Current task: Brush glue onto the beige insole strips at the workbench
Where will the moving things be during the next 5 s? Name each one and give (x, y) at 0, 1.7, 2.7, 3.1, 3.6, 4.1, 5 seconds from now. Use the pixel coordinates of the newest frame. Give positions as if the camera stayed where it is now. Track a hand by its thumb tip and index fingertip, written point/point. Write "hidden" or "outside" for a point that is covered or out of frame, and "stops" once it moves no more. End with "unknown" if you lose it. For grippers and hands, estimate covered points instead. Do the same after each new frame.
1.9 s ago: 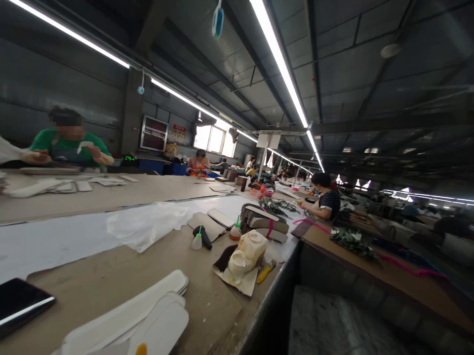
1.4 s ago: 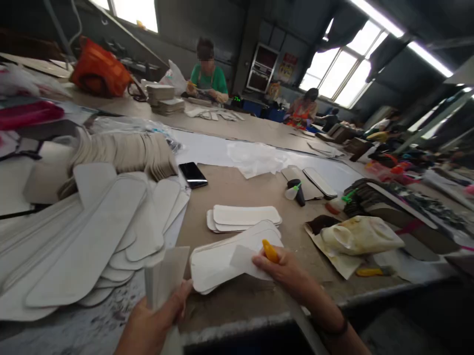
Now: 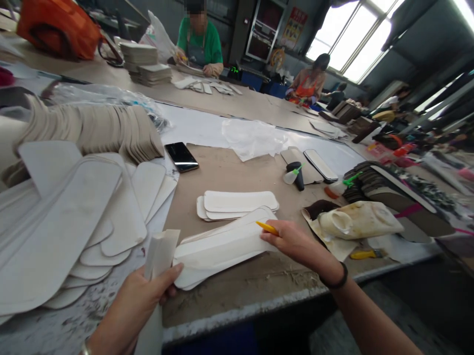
yellow-handled glue brush: (269, 229) (297, 231) (302, 243) (306, 246) (306, 251) (247, 281) (232, 304)
bundle of beige strips: (159, 264) (165, 264) (150, 272) (143, 276) (142, 286) (152, 278) (145, 289)
white rounded insole panel: (222, 256) (231, 255) (219, 247) (231, 245) (233, 247) (228, 251) (240, 249)
single beige strip: (222, 253) (233, 255) (224, 249) (232, 252) (233, 256) (220, 258) (230, 257)
left hand: (187, 260)/(173, 281) (181, 268)/(163, 297) unknown
right hand: (260, 233)/(262, 239) (277, 231)/(286, 243) (290, 229)/(285, 244) (287, 235)/(289, 247) (291, 238)/(292, 253) (249, 263)/(232, 245) (232, 278)/(216, 266)

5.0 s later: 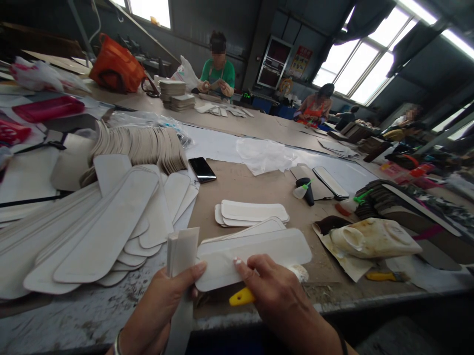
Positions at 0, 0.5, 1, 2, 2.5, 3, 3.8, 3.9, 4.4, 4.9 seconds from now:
yellow-handled glue brush: (250, 294) (233, 266) (232, 284) hidden hidden (224, 262) (230, 258) stops
bundle of beige strips: (181, 271) (187, 268) (189, 267) hidden hidden (188, 261) (185, 268) stops
white rounded insole panel: (252, 256) (239, 260) (237, 253) hidden hidden (240, 256) (236, 262) stops
single beige strip: (248, 253) (222, 257) (233, 251) hidden hidden hidden (218, 256) stops
left hand: (211, 261)/(199, 272) (211, 261)/(196, 281) (208, 262)/(198, 284) unknown
right hand: (250, 272)/(236, 260) (232, 262)/(227, 261) (232, 268)/(222, 261) unknown

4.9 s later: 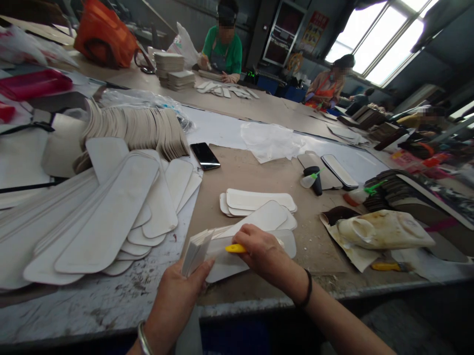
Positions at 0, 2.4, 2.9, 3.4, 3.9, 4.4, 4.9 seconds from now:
yellow-handled glue brush: (239, 248) (311, 248) (308, 242) (335, 229) (316, 218) (307, 216) (292, 212)
bundle of beige strips: (194, 260) hidden hidden (187, 194) (223, 187) (215, 193) (204, 249)
white rounded insole panel: (243, 254) (240, 229) (241, 231) (239, 198) (258, 195) stops
single beige strip: (225, 248) (240, 229) (241, 231) (239, 198) (258, 195) stops
white rounded insole panel: (256, 217) (256, 217) (256, 217) (256, 217) (256, 217) (256, 217) (245, 235)
right hand: (238, 250)/(235, 248) (307, 222)/(298, 228) (297, 219)/(292, 231) (323, 206)/(315, 220) (308, 211)/(306, 223) (300, 211)/(298, 218) (285, 211)/(285, 212)

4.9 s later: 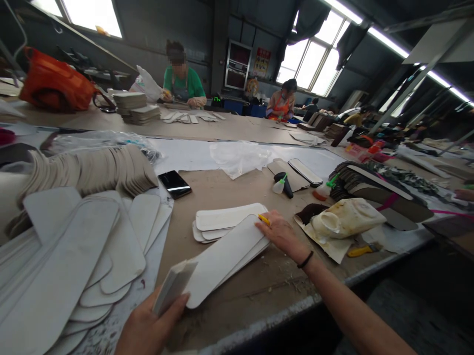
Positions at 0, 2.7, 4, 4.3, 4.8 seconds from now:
yellow-handled glue brush: (265, 221) (243, 271) (289, 240) (291, 247) (202, 296)
bundle of beige strips: (172, 288) (161, 293) (163, 291) (145, 298) (151, 329)
white rounded insole panel: (224, 257) (219, 268) (221, 267) (223, 263) (223, 263)
left hand: (188, 286)/(184, 287) (183, 288)/(178, 313) (185, 286)/(178, 312) (172, 289)/(164, 312) (183, 324)/(191, 350)
right hand: (258, 222)/(259, 222) (231, 275)/(222, 269) (280, 235)/(277, 236) (275, 241)/(270, 243) (162, 313)/(181, 317)

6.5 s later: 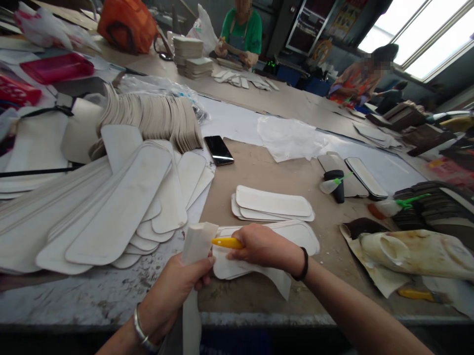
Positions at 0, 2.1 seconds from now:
yellow-handled glue brush: (231, 243) (332, 246)
white rounded insole panel: (265, 248) (269, 264)
single beige strip: (263, 268) (258, 258)
left hand: (221, 254)/(211, 272) (220, 260)/(200, 279)
right hand: (229, 258)/(239, 254) (318, 241)/(315, 250)

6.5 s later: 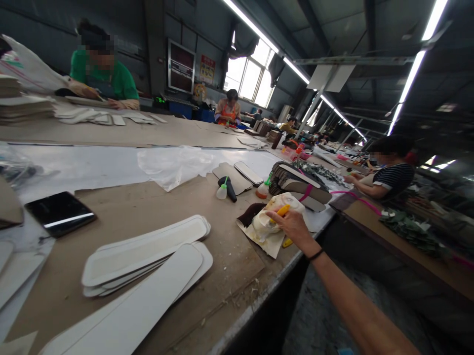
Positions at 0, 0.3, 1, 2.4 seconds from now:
yellow-handled glue brush: (280, 213) (283, 211) (287, 235) (198, 264)
white rounded insole panel: (137, 307) (137, 307) hidden (104, 342)
right hand: (266, 209)/(270, 217) (269, 205)/(271, 214) (278, 216)/(280, 231) (182, 263)/(183, 264)

